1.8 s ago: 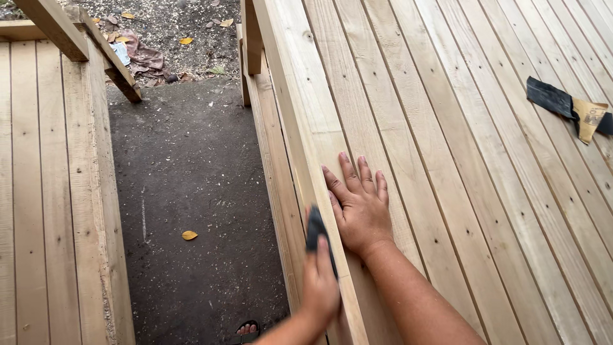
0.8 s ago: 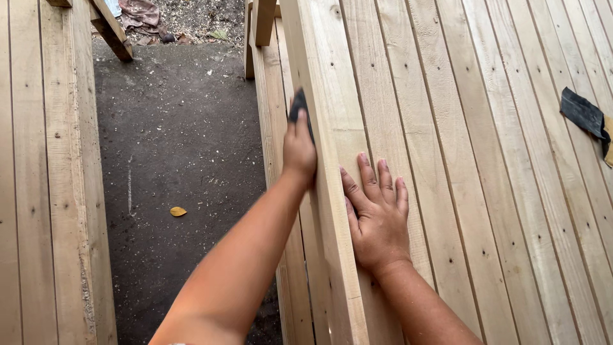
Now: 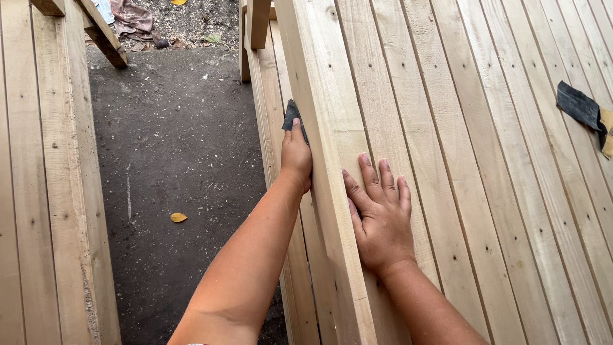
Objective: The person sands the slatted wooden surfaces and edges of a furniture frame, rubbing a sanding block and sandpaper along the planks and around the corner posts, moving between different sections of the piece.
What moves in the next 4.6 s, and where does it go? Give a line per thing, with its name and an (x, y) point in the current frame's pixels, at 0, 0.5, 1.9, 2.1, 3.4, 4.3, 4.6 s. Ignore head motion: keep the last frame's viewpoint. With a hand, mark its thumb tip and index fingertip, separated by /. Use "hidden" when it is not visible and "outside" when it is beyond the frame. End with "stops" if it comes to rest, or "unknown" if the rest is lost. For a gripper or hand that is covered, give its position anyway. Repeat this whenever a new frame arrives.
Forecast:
folded black sandpaper with tan backing: (292, 117) (309, 231) outside outside (386, 109) (295, 324) (281, 267)
left hand: (294, 118)/(308, 120) (315, 242)/(327, 234) outside outside/(274, 2) (379, 81)/(368, 91) (343, 213)/(379, 237) (344, 215)/(378, 237)
right hand: (348, 200)/(341, 171) (341, 204)/(336, 173) (308, 63)/(304, 34) (305, 62)/(301, 35) (390, 111)/(397, 101) (278, 299)/(312, 334) (297, 255)/(294, 299)

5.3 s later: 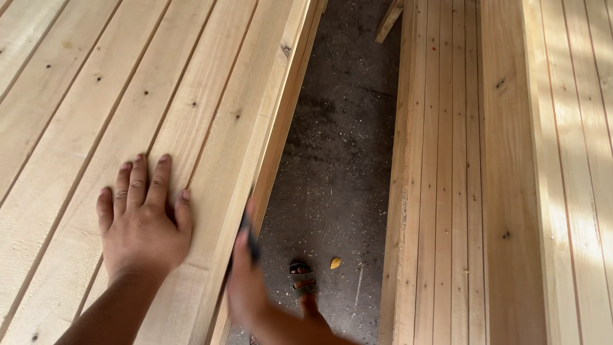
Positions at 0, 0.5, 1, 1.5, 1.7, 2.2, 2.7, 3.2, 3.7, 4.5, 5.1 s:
folded black sandpaper with tan backing: (250, 238) (252, 220) (260, 187) (266, 125) (234, 237) (257, 151) (271, 110) outside (286, 102) outside outside
left hand: (182, 195)/(160, 157) (181, 190)/(159, 153) (199, 273)/(207, 240) (196, 266)/(209, 246) (195, 268)/(208, 249) (197, 268)/(204, 246) (242, 155)/(249, 120) (272, 50)/(277, 22) (273, 47)/(276, 19) (273, 46)/(275, 18) (290, 8)/outside
right hand: (246, 229)/(249, 203) (247, 213)/(252, 182) (257, 176)/(251, 156) (257, 116)/(263, 85) (226, 238)/(241, 194) (245, 149)/(257, 118) (258, 110)/(268, 82) outside (288, 78)/(288, 77) outside outside

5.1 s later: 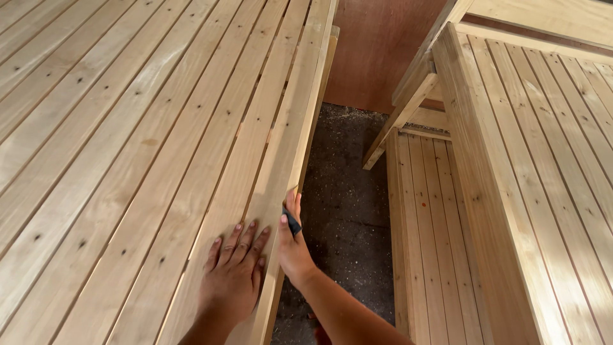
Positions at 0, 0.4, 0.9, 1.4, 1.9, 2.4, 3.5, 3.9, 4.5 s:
folded black sandpaper with tan backing: (291, 218) (311, 106) (313, 80) (286, 157) (265, 134) (281, 60) (315, 18) (319, 9) (303, 48)
left hand: (262, 260)/(265, 227) (278, 154)/(279, 131) (279, 145)/(278, 122) (268, 172)/(272, 140) (273, 132)/(266, 137) (278, 70)/(278, 67) (322, 27)/(320, 18) (320, 18)/(319, 9) (307, 55)/(301, 41)
right hand: (283, 214)/(292, 192) (301, 105)/(308, 86) (302, 81)/(307, 65) (279, 172)/(272, 163) (268, 108)/(272, 116) (308, 65)/(298, 57) (321, 19)/(322, 6) (321, 14)/(326, 6) (315, 14)/(324, 0)

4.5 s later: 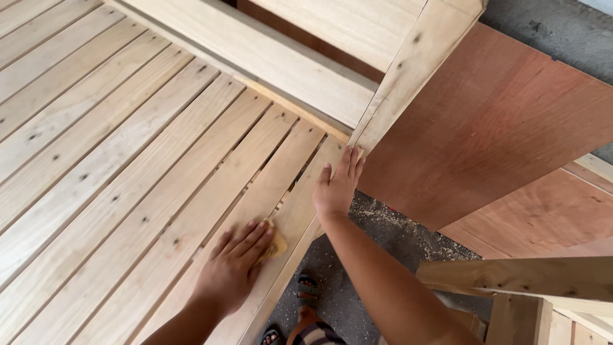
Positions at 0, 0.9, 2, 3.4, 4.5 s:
folded black sandpaper with tan backing: (271, 241) (266, 235) (318, 157) (330, 144) (257, 265)
left hand: (271, 258)/(275, 225) (264, 247)/(269, 218) (314, 168)/(318, 144) (323, 159)/(326, 132) (246, 283)/(261, 253)
right hand: (328, 160)/(352, 139) (327, 167)/(348, 147) stops

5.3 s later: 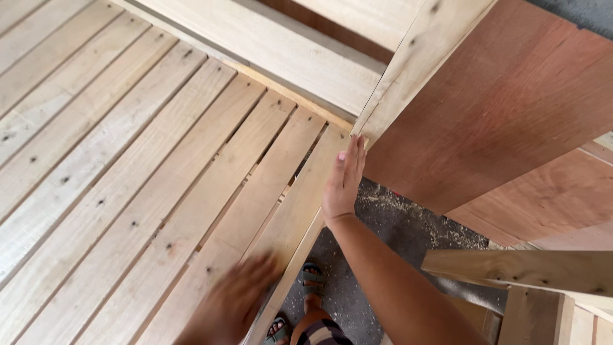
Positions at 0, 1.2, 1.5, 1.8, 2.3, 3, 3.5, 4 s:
folded black sandpaper with tan backing: (275, 263) (336, 139) (301, 209) (300, 217) (299, 222) (228, 252) (178, 273) (278, 159)
left hand: (270, 291)/(281, 261) (345, 164)/(356, 132) (301, 235)/(314, 209) (296, 243)/(308, 214) (296, 250)/(307, 219) (334, 182)/(345, 155) (160, 282)/(170, 278) (159, 205)/(156, 200)
right hand: (343, 153)/(355, 133) (342, 154)/(356, 137) (343, 152)/(355, 134) (342, 153)/(355, 132) (343, 152)/(356, 132) (344, 151)/(357, 134) (249, 214)/(274, 170) (275, 192)/(271, 145)

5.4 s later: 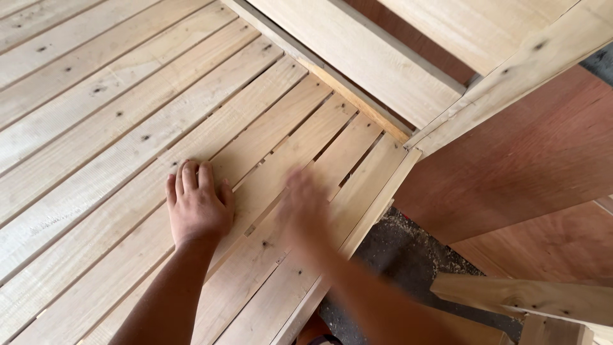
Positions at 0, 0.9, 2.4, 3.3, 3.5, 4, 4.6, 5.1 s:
folded black sandpaper with tan backing: (300, 182) (349, 208) outside outside outside outside outside outside
left hand: (224, 183)/(206, 166) (216, 184)/(198, 164) outside outside outside outside outside outside
right hand: (280, 203)/(292, 170) (340, 243)/(353, 203) outside outside outside outside outside outside

